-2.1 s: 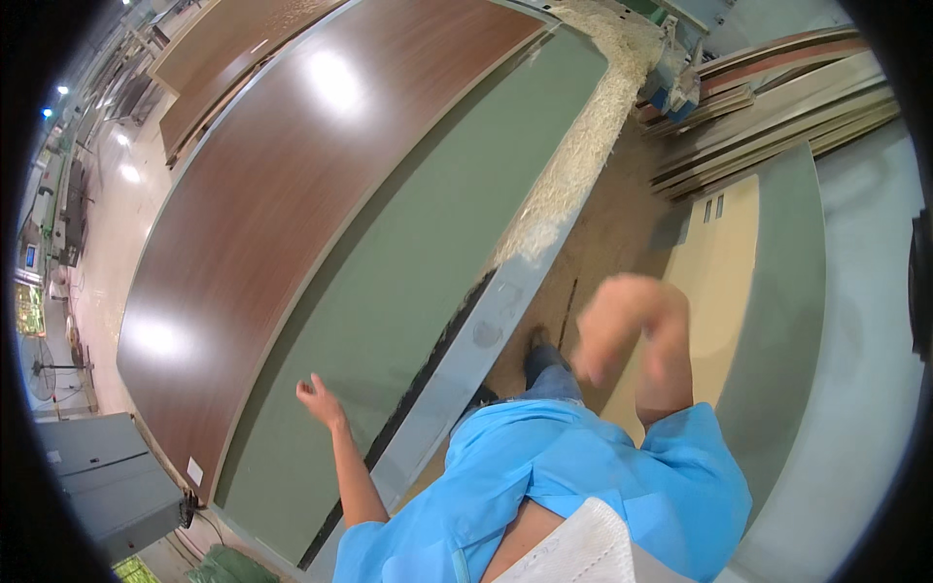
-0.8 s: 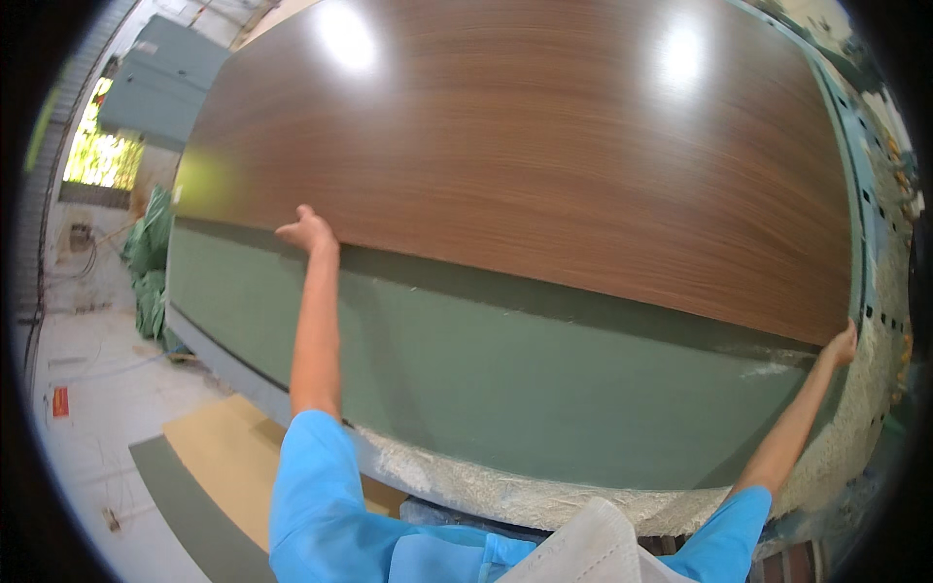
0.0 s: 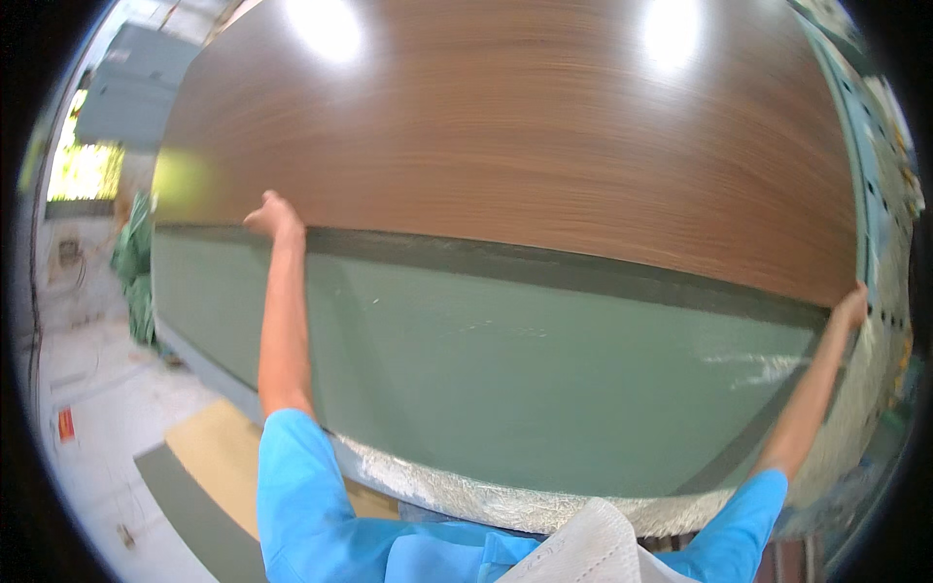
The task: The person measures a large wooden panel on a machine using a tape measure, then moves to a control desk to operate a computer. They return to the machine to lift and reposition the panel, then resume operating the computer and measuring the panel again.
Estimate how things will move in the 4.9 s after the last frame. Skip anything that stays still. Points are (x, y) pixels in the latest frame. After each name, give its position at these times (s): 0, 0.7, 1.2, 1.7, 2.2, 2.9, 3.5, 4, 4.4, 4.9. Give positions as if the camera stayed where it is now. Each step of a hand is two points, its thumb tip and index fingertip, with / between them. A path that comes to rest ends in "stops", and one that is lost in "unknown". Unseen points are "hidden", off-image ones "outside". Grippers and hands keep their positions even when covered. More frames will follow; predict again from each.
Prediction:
large brown wood-grain panel: (503, 124) (448, 119) (434, 107) (418, 106) (411, 107) (320, 44) stops
left hand: (272, 194)/(261, 203) (256, 190)/(236, 211) (254, 195)/(245, 197) (255, 191)/(249, 191) (256, 194)/(250, 193) (261, 281)/(255, 256) (338, 483)/(348, 484) (250, 461)/(255, 456) (245, 427)/(252, 427) (160, 363)/(165, 363)

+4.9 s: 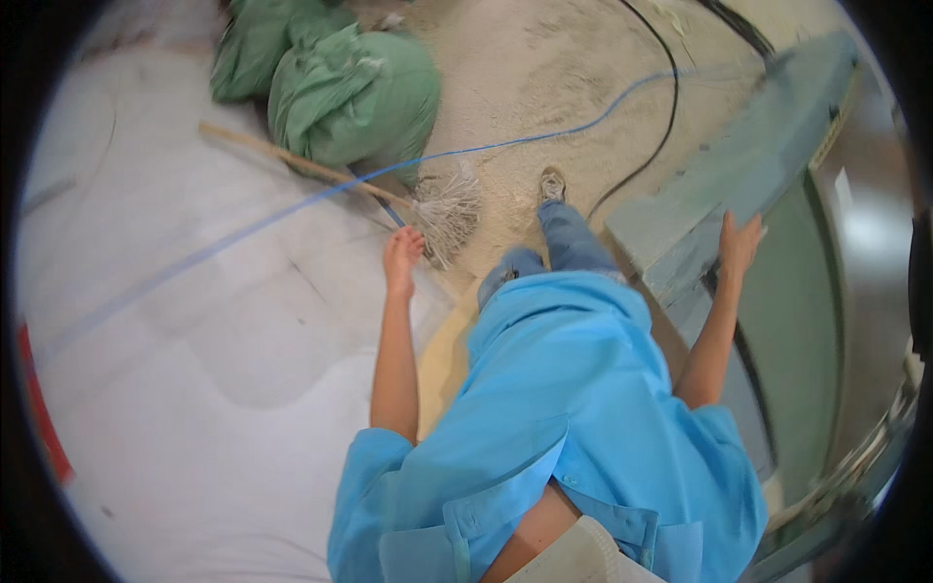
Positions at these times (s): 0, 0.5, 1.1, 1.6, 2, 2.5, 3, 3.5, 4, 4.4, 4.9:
left hand: (404, 232)/(411, 229) (441, 167)/(444, 173) (451, 138)/(452, 146) (470, 60)/(474, 69) (441, 115)/(442, 124) (409, 146)/(415, 154) (423, 125)/(428, 133) (417, 20)/(421, 30) outside outside unknown
right hand: (729, 211)/(758, 214) (721, 235)/(747, 239) (715, 241)/(740, 247) (714, 232)/(740, 239) (714, 225)/(741, 229) (710, 227)/(736, 230) (663, 145)/(664, 150) (588, 99)/(584, 105) (611, 42)/(610, 62) outside outside

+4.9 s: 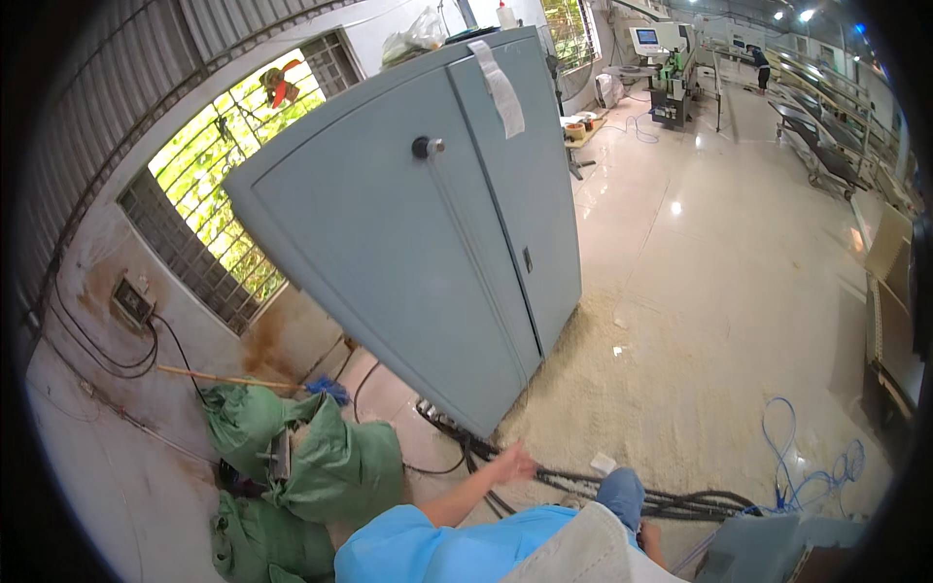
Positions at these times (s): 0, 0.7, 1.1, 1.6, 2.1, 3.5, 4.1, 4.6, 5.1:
metal mortise lock body: hidden hidden hidden hidden (453, 44) (442, 39) (447, 27) (478, 17) (536, 42)
left hand: (523, 439)/(533, 456) (579, 233)/(581, 239) (621, 239)/(616, 246) (605, 131)/(600, 135) (603, 119)/(590, 125) (609, 156)/(597, 166) (615, 163)/(605, 175) (611, 152)/(601, 159) (578, 86)/(570, 92)
right hand: (642, 520)/(637, 528) (675, 201)/(669, 206) (606, 83)/(599, 83) (517, 40)/(510, 36) (454, 39)/(445, 35) (443, 37)/(428, 45) (440, 6)/(429, 10) outside (530, 21)/(527, 24)

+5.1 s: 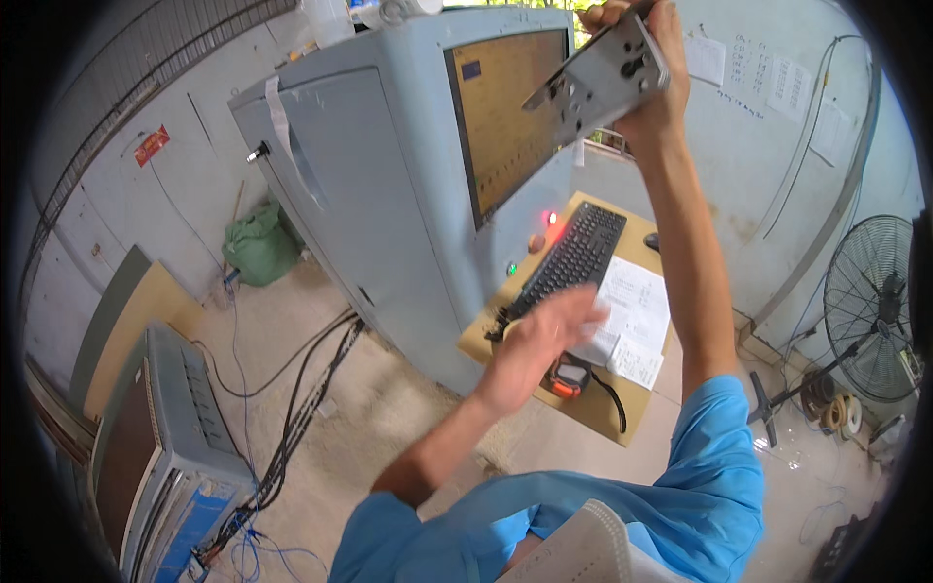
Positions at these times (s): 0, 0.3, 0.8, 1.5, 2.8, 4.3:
metal mortise lock body: (601, 85) (584, 236) (610, 262) (550, 5) hidden hidden
left hand: (531, 309)/(586, 302) (573, 245)/(608, 250) (582, 222)/(608, 230) (545, 327)/(565, 311) (466, 548)/(473, 547) outside
right hand: (662, 3)/(628, 5) (601, 350)/(580, 318) (615, 308)/(623, 278) outside unknown

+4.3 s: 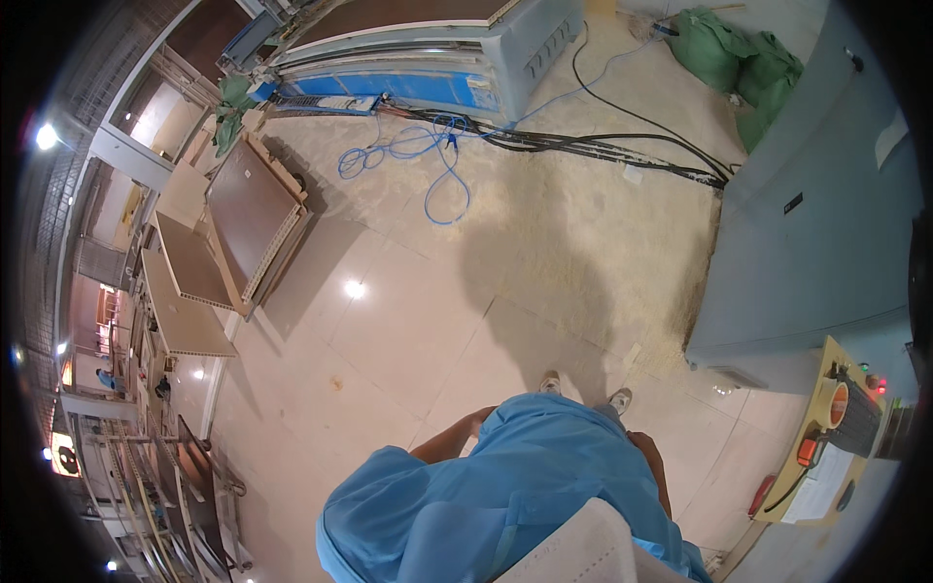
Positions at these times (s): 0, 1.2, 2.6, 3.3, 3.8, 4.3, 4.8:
black computer mouse: (845, 496) (845, 496) (845, 496) (843, 487) (843, 481) stops
left hand: (509, 402)/(511, 413) (512, 388)/(509, 398) (624, 393)/(618, 391) (762, 461)/(759, 428) (765, 447)/(758, 421) (763, 443)/(750, 419) (763, 437)/(748, 414)
right hand: (625, 433)/(625, 437) (615, 447)/(613, 453) (694, 551)/(693, 547) (835, 485)/(854, 483) (838, 478)/(855, 470) (835, 478)/(851, 467) (834, 475)/(848, 462)

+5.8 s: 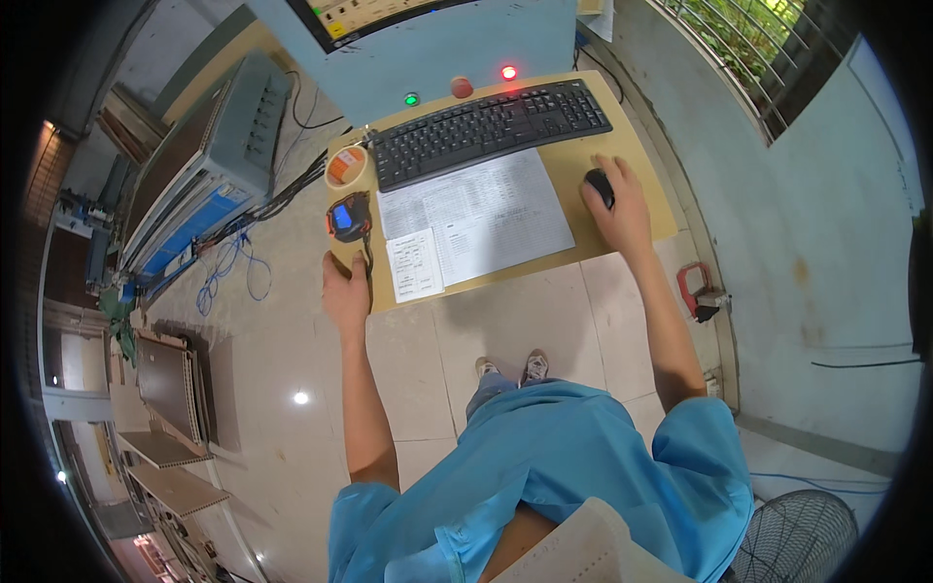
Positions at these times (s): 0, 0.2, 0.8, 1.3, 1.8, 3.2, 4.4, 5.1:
right hand: (595, 185)/(602, 155) (600, 117)/(595, 96) (605, 135)/(592, 121) (602, 126)/(591, 112) (612, 175)/(624, 149) (593, 198)/(593, 172) unknown

